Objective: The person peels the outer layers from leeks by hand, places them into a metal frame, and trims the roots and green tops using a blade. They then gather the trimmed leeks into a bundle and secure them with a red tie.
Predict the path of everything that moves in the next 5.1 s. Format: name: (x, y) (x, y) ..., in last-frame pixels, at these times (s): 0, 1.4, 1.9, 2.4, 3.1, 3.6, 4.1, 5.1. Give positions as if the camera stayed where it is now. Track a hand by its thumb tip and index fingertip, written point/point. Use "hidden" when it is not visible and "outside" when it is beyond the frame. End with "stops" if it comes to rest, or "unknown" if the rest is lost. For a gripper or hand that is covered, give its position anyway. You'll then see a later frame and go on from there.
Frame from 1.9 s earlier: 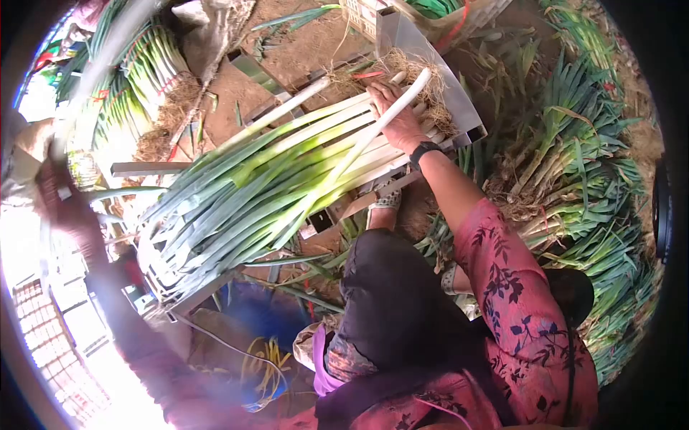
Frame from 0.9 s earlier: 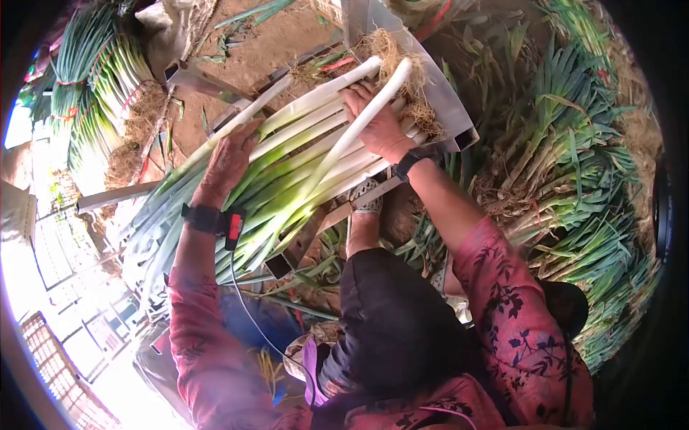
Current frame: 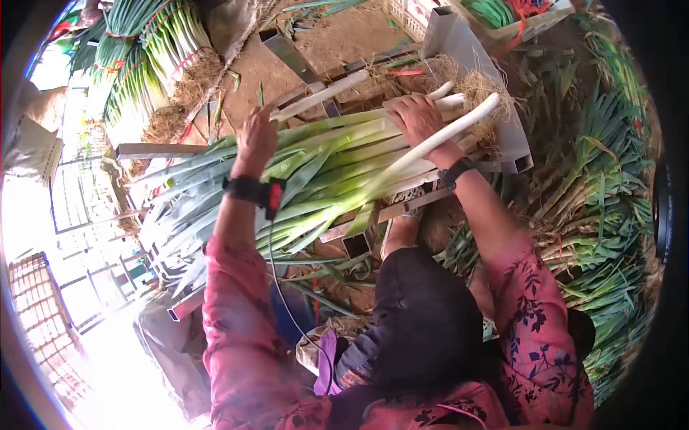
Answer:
slender peeled leek: (274, 117) (323, 101) (335, 112) (299, 124) (216, 122) (334, 93) (345, 99) (326, 92)
left hand: (273, 119)/(274, 107) (307, 113)/(311, 100) (324, 119)/(330, 109) (272, 123)/(279, 116) (215, 131)/(218, 131) (349, 93)/(353, 79) (358, 91)/(353, 87) (315, 107)/(305, 95)
right hand: (389, 117)/(390, 108) (387, 113)/(388, 104) (392, 95)/(391, 85) (396, 109)/(397, 101) (395, 107)/(395, 98) (394, 107)/(394, 97) (395, 103)/(394, 91) (401, 73)/(400, 65)

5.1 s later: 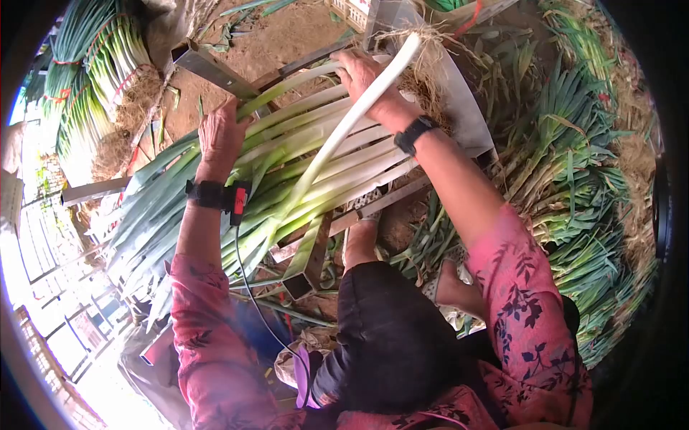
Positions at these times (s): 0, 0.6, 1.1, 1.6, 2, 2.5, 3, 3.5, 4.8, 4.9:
slender peeled leek: (253, 105) (251, 115) (261, 119) (261, 119) (261, 119) (261, 119) hidden hidden hidden hidden
long thick peeled leek: (307, 177) (307, 177) (307, 177) (252, 157) (250, 103) (257, 106) (266, 103) (244, 112) stops
left hand: (250, 119)/(239, 107) (244, 123)/(244, 107) (280, 165)/(279, 159) (233, 175)/(246, 147) (245, 115)/(242, 98) (258, 108)/(245, 113) (263, 103)/(250, 109) (244, 105)/(248, 107) (90, 212)/(91, 216) (136, 165)/(138, 165)
right hand: (340, 70)/(338, 61) (345, 89)/(339, 83) (342, 90)/(341, 87) (343, 95)/(339, 85) (347, 90)/(340, 86) (348, 90)/(342, 85) (341, 84)/(333, 65) (348, 91)/(338, 72) stops

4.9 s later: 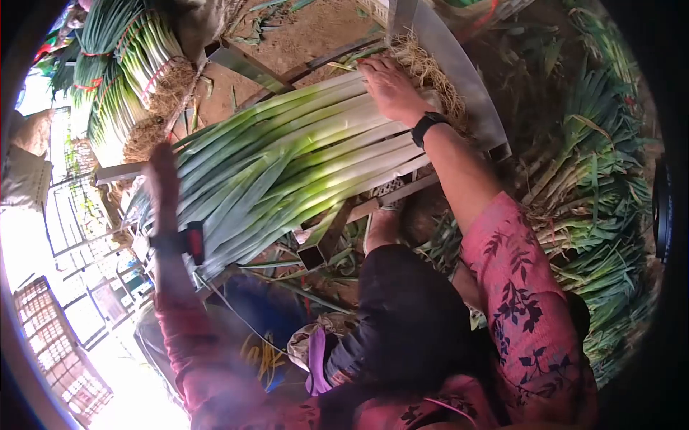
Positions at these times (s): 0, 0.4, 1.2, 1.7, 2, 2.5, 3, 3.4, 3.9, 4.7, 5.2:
large leek with fanned leaves: hidden hidden (558, 169) (558, 169) (558, 169) (562, 167) (553, 183) (583, 260) (581, 324) (601, 263) (591, 287)
left hand: (169, 148)/(171, 147) (283, 114)/(272, 100) (269, 114)/(266, 91) outside (598, 374)/(604, 357) (572, 295)/(576, 288) (559, 320)/(570, 310) (580, 315)/(585, 294) (578, 327)/(592, 309) (599, 346)/(583, 334) (630, 295)/(637, 265)
right hand: (369, 82)/(360, 69) (368, 84)/(364, 80) (425, 306)/(426, 302) (423, 301)/(424, 297) (459, 292)/(461, 292) (532, 193)/(543, 193) (502, 219)/(504, 213) (496, 322)/(492, 319) (484, 373)/(483, 359) (529, 315)/(541, 304) (551, 334)/(562, 306)

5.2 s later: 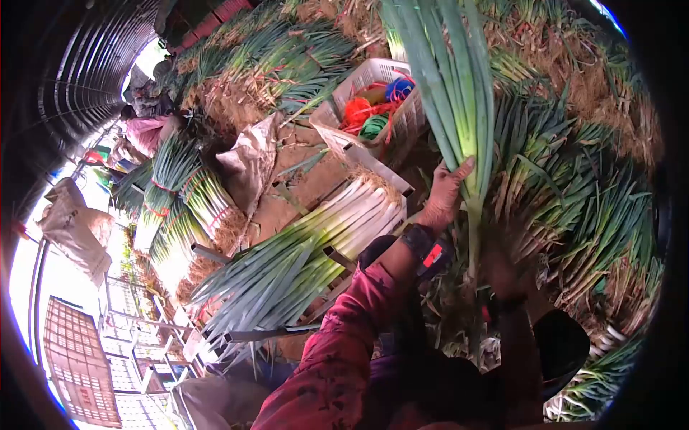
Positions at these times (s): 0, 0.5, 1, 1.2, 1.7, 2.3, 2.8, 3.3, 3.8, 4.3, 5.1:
large leek with fanned leaves: (472, 193) (474, 203) (446, 189) (448, 197) (466, 207) (407, 172) (409, 164) (382, 161) (392, 162) (265, 186) (302, 220)
strip of outer leek skin: hidden hidden hidden hidden hidden hidden (453, 285) (470, 326) hidden hidden hidden
left hand: (472, 162)/(472, 152) (470, 159)/(472, 152) (419, 137)/(432, 133) (421, 142)/(433, 137) (441, 148)/(454, 140) (369, 132)/(379, 120) (408, 142)/(409, 146) (385, 135)/(387, 138) (412, 152)/(402, 152) (254, 196)/(258, 169) (295, 223)/(291, 216)
right hand: (499, 250)/(487, 228) (486, 217)/(484, 205) (473, 287)/(482, 280) (483, 328)/(486, 324) (470, 238)/(483, 227) (474, 325)/(473, 318) (439, 285)/(450, 278) (469, 348)/(478, 339) (452, 245)/(458, 223) (360, 189)/(355, 173) (347, 199)/(341, 188)

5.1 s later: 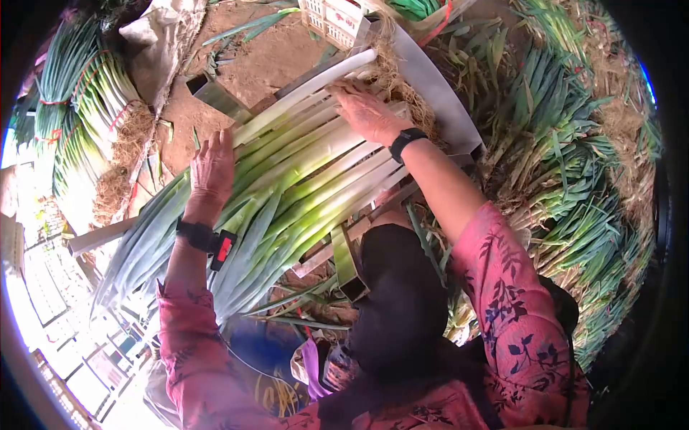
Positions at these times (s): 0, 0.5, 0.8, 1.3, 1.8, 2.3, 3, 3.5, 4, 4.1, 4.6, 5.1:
large leek with fanned leaves: (245, 133) (253, 133) (258, 130) (262, 129) (256, 130) hidden hidden hidden hidden hidden hidden hidden
leek with curling leaves: hidden hidden hidden hidden (555, 170) (540, 158) (574, 257) (578, 308) (604, 316) (596, 330) (597, 309) (599, 315)
left hand: (235, 147)/(228, 132) (244, 144)/(236, 130) (252, 139)/(240, 130) (252, 134)/(240, 138) (241, 137)/(241, 122) (295, 166)/(295, 157) (593, 284)/(586, 260) (553, 289)/(566, 278) (592, 323)/(600, 305) (601, 325)/(609, 294) (587, 309)/(595, 293) (563, 329)/(568, 320)
right hand: (339, 108)/(330, 85) (345, 115)/(334, 97) (343, 109)/(333, 93) (358, 97)/(345, 78) (417, 209)/(419, 188) (493, 192)/(496, 187) (503, 266)/(493, 268) (492, 339)/(497, 321) (521, 367)/(529, 345) (520, 390)/(534, 365) (513, 324)/(529, 320) (522, 320)/(536, 317)

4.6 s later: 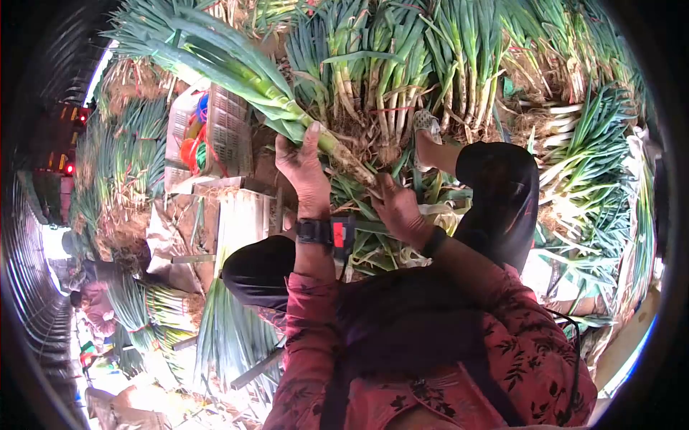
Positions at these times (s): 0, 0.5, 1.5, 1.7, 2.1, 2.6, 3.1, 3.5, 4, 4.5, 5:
leek with curling leaves: (301, 120) (300, 119) (227, 163) (214, 171) (189, 195) (189, 183) (199, 186) (200, 189) (190, 192) (187, 203) (151, 251)
strip of outer leek skin: hidden hidden (302, 205) (307, 214) (388, 232) (315, 220) hidden hidden hidden hidden hidden
left hand: (315, 127)/(300, 119) (338, 160)/(334, 149) (208, 145)/(231, 135) (190, 154)/(217, 141) (156, 186)/(177, 171) (155, 197)/(173, 176) (169, 184)/(184, 174) (178, 177)/(191, 175) (152, 201)/(166, 175) (150, 217)/(165, 184) (134, 265)/(141, 242)
right hand: (373, 200)/(378, 180) (372, 189)/(380, 170) (297, 196)/(284, 187) (301, 211)/(298, 207) (421, 254)/(421, 248) (285, 172)/(272, 157) (286, 167)/(284, 156) (329, 181)/(323, 173) (325, 182)/(312, 168) (336, 155)/(328, 146) (212, 205)/(207, 197)

